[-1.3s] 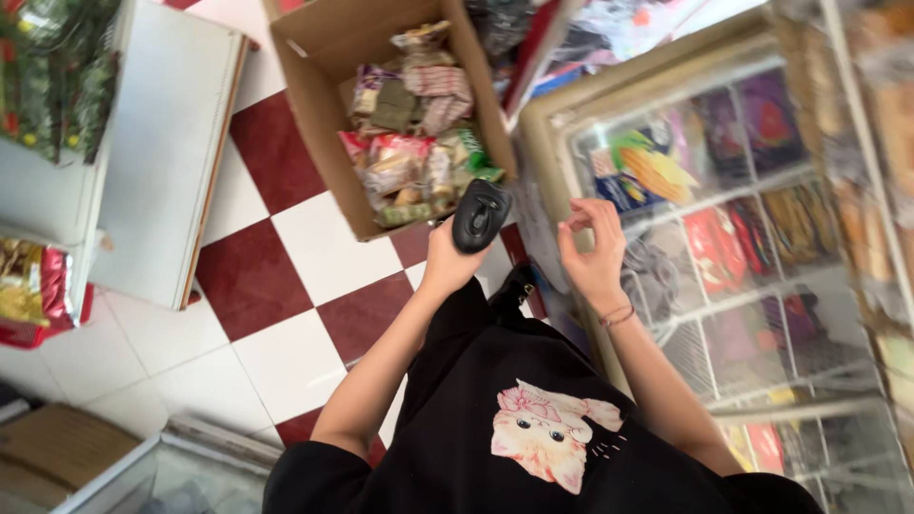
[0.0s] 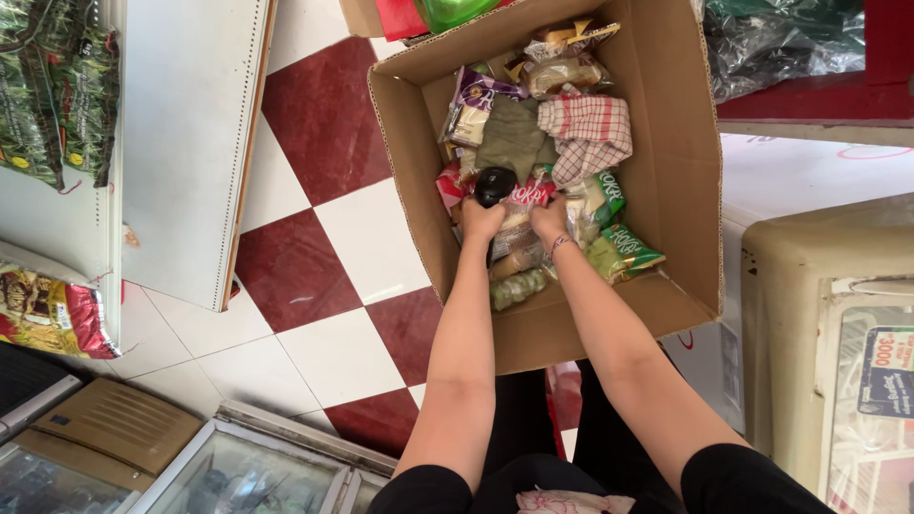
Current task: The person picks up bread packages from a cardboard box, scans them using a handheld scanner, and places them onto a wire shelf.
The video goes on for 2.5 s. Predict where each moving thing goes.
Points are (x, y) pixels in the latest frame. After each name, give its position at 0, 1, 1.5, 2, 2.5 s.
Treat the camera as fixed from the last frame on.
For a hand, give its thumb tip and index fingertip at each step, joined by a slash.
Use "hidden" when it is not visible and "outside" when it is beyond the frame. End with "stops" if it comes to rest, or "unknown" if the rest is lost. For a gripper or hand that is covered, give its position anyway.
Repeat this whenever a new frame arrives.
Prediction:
black handheld barcode scanner: (494, 186) (593, 309) outside outside outside
red Aoka bread package: (526, 203) (664, 301) outside outside outside
left hand: (504, 206)/(492, 198) (604, 354)/(558, 239) outside outside outside
right hand: (529, 187)/(552, 170) (660, 241)/(655, 211) outside outside outside

